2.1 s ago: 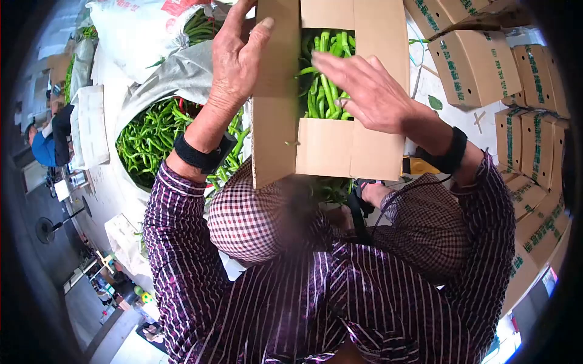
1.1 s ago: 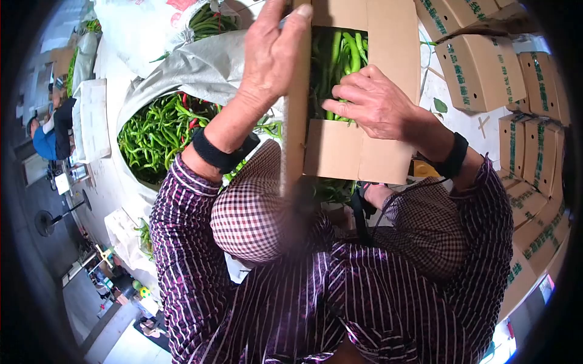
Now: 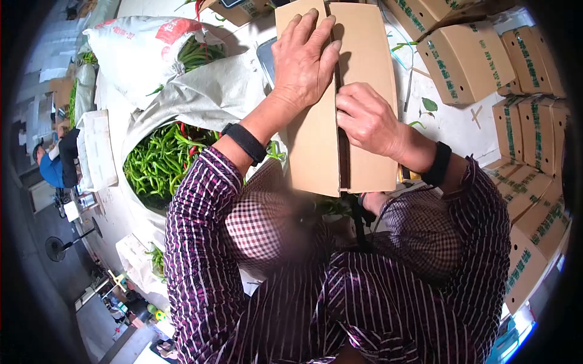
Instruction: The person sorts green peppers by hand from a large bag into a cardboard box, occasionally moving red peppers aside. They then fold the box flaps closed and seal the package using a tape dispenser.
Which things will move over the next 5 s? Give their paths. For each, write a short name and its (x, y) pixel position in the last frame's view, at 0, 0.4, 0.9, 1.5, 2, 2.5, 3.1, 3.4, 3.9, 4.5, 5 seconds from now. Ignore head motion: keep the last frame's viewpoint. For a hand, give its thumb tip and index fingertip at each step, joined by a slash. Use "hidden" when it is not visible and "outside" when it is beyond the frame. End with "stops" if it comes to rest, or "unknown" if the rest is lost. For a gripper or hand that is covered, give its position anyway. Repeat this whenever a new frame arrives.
cardboard box of green peppers: (339, 98) (338, 92) (340, 95) (340, 101) (339, 103) (338, 107) (342, 111) (343, 114) (344, 113) (338, 111) (340, 119)
left hand: (338, 48)/(331, 20) (343, 53)/(333, 20) (352, 29)/outside (351, 32)/(330, 2) (349, 34)/(329, 4) (346, 33)/(324, 7) (347, 35)/(325, 8) (351, 40)/(326, 15) (356, 35)/(334, 3) (352, 34)/(330, 4) (359, 39)/(333, 5)
right hand: (345, 126)/(346, 121) (355, 120)/(355, 114) (367, 104)/(372, 77) unknown

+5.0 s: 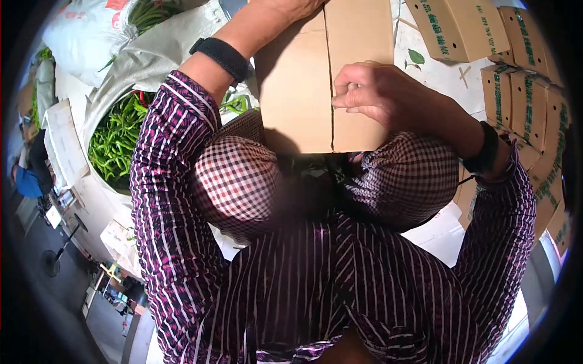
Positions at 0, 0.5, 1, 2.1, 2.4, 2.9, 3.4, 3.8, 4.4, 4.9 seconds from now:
cardboard box of green peppers: (326, 66) (324, 68) (324, 74) (321, 42) (323, 41) (316, 34) (318, 37) (318, 37) (318, 37) (328, 40)
yellow tape dispenser: hidden hidden hidden (461, 82) outside (345, 8) (325, 15) (322, 23) (334, 20) (334, 26)
left hand: outside outside outside outside outside (236, 3)/outside (256, 7)/(267, 12) (202, 24)/(213, 32) (227, 40)/(230, 43) (263, 43)/(260, 41)
right hand: (356, 105)/(342, 100) (357, 115)/(344, 107) (347, 101)/(332, 82) (459, 106)/(468, 86) (416, 37)/outside (351, 35)/outside (341, 36)/outside (350, 45)/outside (354, 35)/outside (360, 27)/outside

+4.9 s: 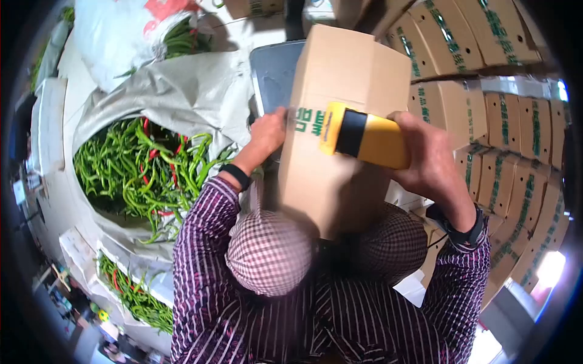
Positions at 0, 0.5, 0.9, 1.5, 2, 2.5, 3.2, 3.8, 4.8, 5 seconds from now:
cardboard box of green peppers: (344, 132) (357, 152) (359, 155) (362, 145) (349, 134) (349, 136) (340, 132) (352, 133) (317, 127) (313, 123)
yellow tape dispenser: (364, 135) (372, 139) (373, 140) (419, 154) (403, 153) (398, 152) (426, 159) (402, 158) (387, 148) (388, 165)
left hand: (283, 116)/(280, 112) (378, 77)/(380, 36) (371, 75)/(378, 42) (378, 66)/(381, 41) (298, 109)/(296, 97) (307, 115)/(307, 120) (293, 84)/(280, 76) (291, 85)/(303, 95) (259, 58)/(253, 66) (255, 57)/(243, 69)
right hand: (392, 151)/(397, 124) (387, 159)/(400, 120) (389, 162)/(403, 128) (431, 170)/(440, 151) (403, 170)/(415, 148) (412, 172)/(424, 149) (428, 176)/(442, 157) (392, 170)/(406, 154) (387, 169)/(402, 150) (388, 180)/(402, 165)

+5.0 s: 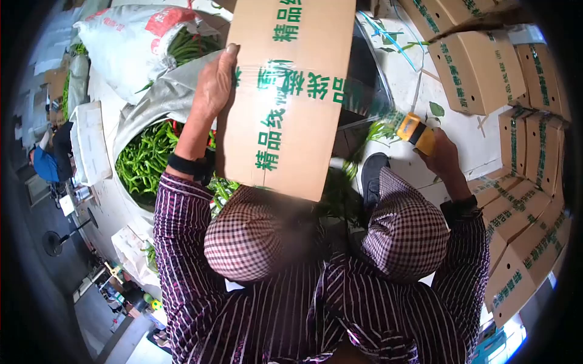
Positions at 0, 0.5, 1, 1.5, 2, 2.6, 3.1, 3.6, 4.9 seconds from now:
cardboard box of green peppers: (286, 96) (286, 94) (369, 109) (359, 111) (326, 88) (335, 99) (329, 95) (323, 91) (244, 101)
yellow tape dispenser: (416, 134) (389, 91) (478, 53) (412, 37) (467, 61) (458, 159) (417, 112) (399, 105) (311, 95)
left hand: (231, 48)/(233, 61) (232, 48)/(235, 58) (400, 127)/(410, 74) (286, 129)/(303, 134) (228, 74)/(242, 74) (286, 84)/(267, 51) (291, 91)/(272, 58) (300, 95)/(308, 77) (250, 95)/(263, 107)
right hand: (418, 151)/(431, 132) (375, 96)/(373, 91) (491, 45)/(472, 33) (412, 26)/(405, 31) (481, 64)/(462, 50) (468, 178)/(456, 139) (421, 138)/(417, 97) (404, 112)/(388, 82) (326, 141)/(328, 84)

